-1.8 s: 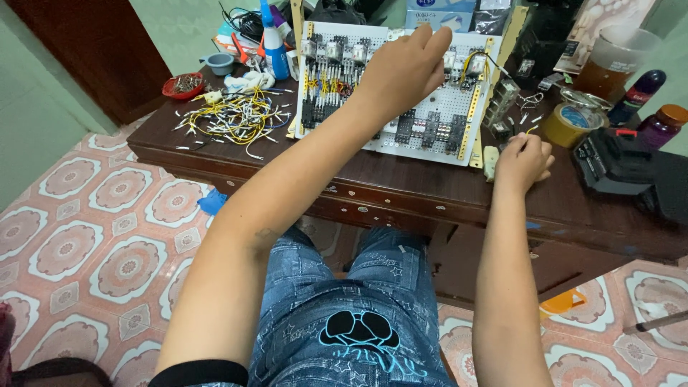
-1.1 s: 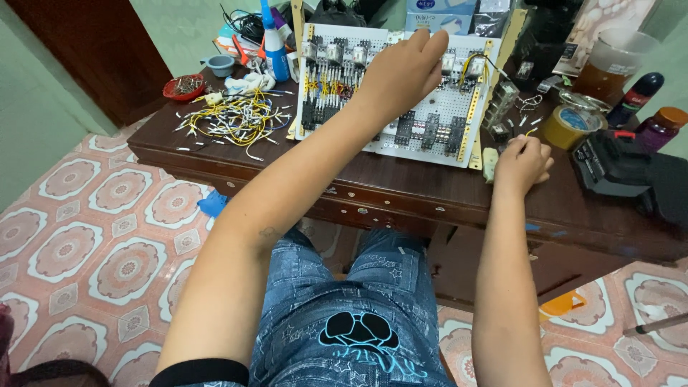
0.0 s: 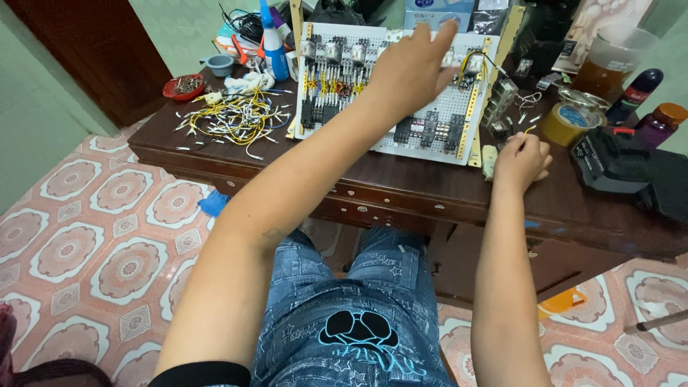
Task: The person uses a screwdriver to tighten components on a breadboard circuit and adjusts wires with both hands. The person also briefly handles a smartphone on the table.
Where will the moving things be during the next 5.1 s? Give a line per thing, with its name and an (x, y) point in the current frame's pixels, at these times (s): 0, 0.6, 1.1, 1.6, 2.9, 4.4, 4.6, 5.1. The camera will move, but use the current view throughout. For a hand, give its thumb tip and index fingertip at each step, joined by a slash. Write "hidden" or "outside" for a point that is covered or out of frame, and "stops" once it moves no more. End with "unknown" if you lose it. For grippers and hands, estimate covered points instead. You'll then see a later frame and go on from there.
left hand: (444, 68)/(451, 33) (425, 66)/(454, 32) (438, 72)/(445, 39) (409, 67)/(439, 43) (421, 58)/(424, 58) (444, 70)/(471, 31) (422, 67)/(464, 43) (421, 63)/(474, 45)

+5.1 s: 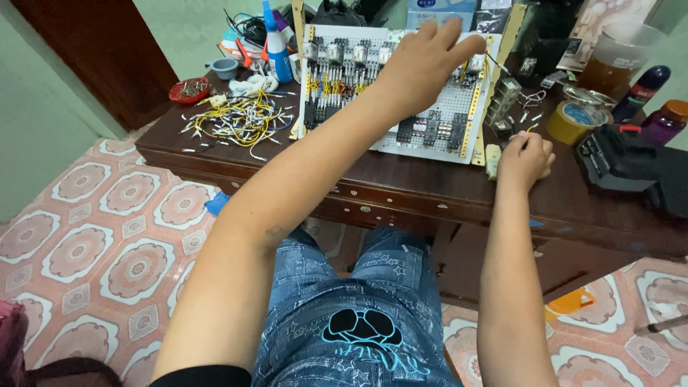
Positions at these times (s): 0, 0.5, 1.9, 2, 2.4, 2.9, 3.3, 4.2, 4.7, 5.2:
orange and blue screwdriver: hidden hidden hidden (286, 332) (203, 310) (218, 304) (211, 311) (270, 270) (302, 266) (297, 275)
short yellow wire with white ends: (531, 128) (531, 127) hidden hidden (482, 126) (251, 102) (245, 99) hidden hidden hidden
yellow and black wire pair: (472, 59) (472, 59) (472, 59) (472, 59) (472, 59) (472, 59) (472, 59) (472, 59) (479, 50) (472, 83)
left hand: (423, 61)/(476, 42) (417, 57)/(469, 39) (286, 379)/(300, 372) (257, 382)/(279, 377) (136, 385)/(201, 349) (225, 292)/(216, 286) (213, 300)/(207, 295) (274, 260)/(264, 236) (310, 254)/(309, 228) (298, 256)/(304, 243)

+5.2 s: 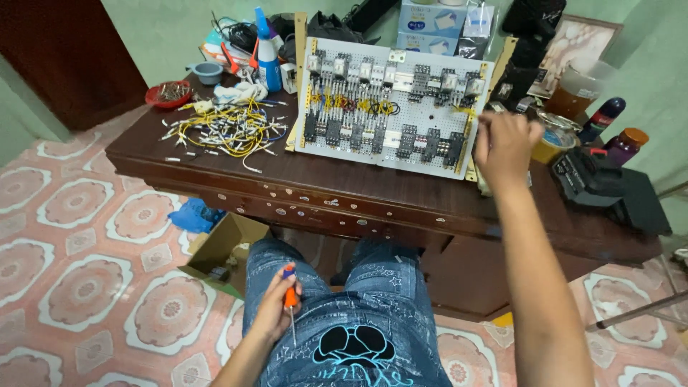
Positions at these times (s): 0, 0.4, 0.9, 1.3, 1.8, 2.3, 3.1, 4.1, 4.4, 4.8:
orange and blue screwdriver: (290, 296) (290, 294) (289, 293) (288, 292) (286, 292) (287, 291) (286, 292) (317, 275) (393, 169) (448, 94)
yellow and black wire pair: (467, 111) (456, 135) (458, 131) (460, 129) (460, 129) (460, 129) (460, 129) (460, 129) (456, 128) (450, 122)
left hand: (292, 276)/(296, 261) (291, 276)/(295, 262) (290, 275)/(295, 262) (289, 275)/(293, 262) (287, 274)/(291, 261) (288, 274)/(292, 261) (288, 273)/(292, 262) (313, 261)/(306, 231) (386, 170)/(382, 142) (447, 101)/(455, 82)
right hand: (482, 124)/(479, 116) (458, 161)/(458, 157) (447, 104)/(460, 79) (458, 98)/(464, 79) (450, 101)/(464, 83) (452, 99)/(461, 80) (446, 104)/(461, 100) (507, 138)/(511, 132) (451, 132)/(463, 119) (452, 132)/(450, 125)

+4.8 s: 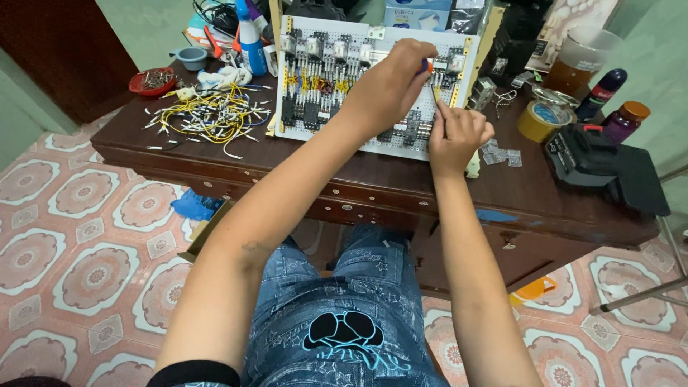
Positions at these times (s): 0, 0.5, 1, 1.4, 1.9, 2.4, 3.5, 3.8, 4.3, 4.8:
orange and blue screwdriver: (428, 67) (437, 62) hidden hidden hidden hidden (439, 52) (439, 53) (437, 66) (435, 79)
yellow and black wire pair: (435, 98) (434, 99) (435, 98) (434, 100) (433, 103) (432, 106) (433, 113) (433, 114) (433, 120) (431, 121)
left hand: (427, 75)/(434, 53) (436, 69)/(440, 49) (449, 59)/(462, 46) (453, 64)/(479, 46) (461, 60)/(496, 41) (461, 48)/(495, 17) (457, 45)/(459, 14) (459, 50)/(460, 18) unknown
right hand: (439, 109)/(437, 102) (431, 113)/(427, 110) (434, 113)/(428, 112) (438, 117)/(431, 115) (438, 120)/(430, 115) (432, 117)/(426, 113) (435, 119)/(433, 120) (433, 120)/(433, 118) (433, 120)/(432, 121) (430, 124)/(430, 120)

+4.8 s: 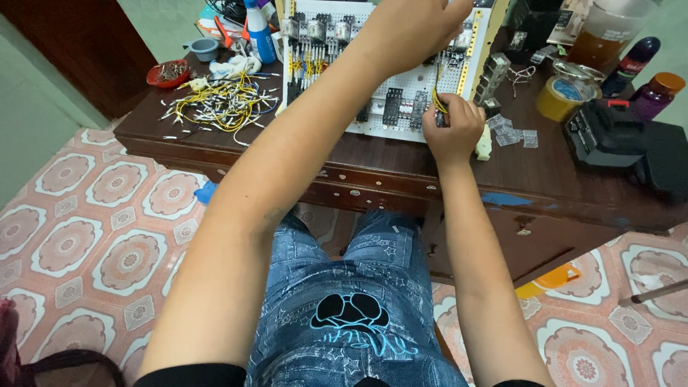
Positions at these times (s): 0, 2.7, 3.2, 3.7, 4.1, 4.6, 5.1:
orange and blue screwdriver: (439, 56) hidden (440, 68) (440, 66) (439, 70) (439, 80) hidden

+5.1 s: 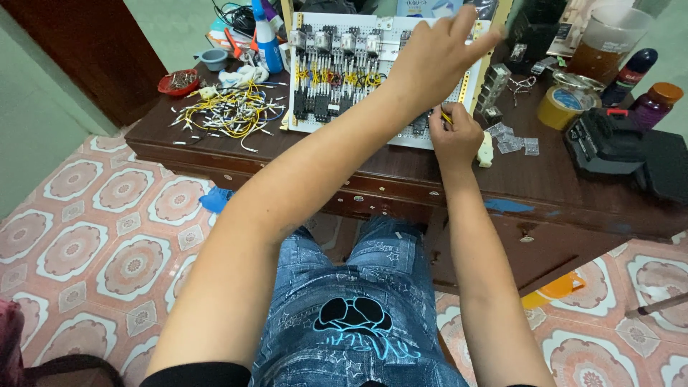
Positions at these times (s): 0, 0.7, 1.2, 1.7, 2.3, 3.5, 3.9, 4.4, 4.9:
orange and blue screwdriver: hidden hidden (441, 89) (441, 90) (291, 241) (244, 263) (372, 195) (477, 68) (467, 47)
yellow and black wire pair: (445, 116) (446, 117) (446, 117) (444, 121) (417, 120) hidden hidden hidden hidden
left hand: (468, 54)/(491, 29) (463, 52)/(480, 32) (456, 45)/(467, 15) (480, 51)/(465, 29) (276, 223)/(279, 226) (242, 257)/(247, 258) (349, 203)/(352, 174) (414, 180)/(422, 155) (414, 181)/(417, 161)
right hand: (441, 108)/(440, 118) (442, 109)/(441, 121) (439, 108)/(441, 121) (437, 110)/(439, 123) (414, 128)/(416, 134) (250, 267)/(231, 244) (370, 194)/(370, 166) (482, 69)/(521, 46) (476, 48)/(491, 27)

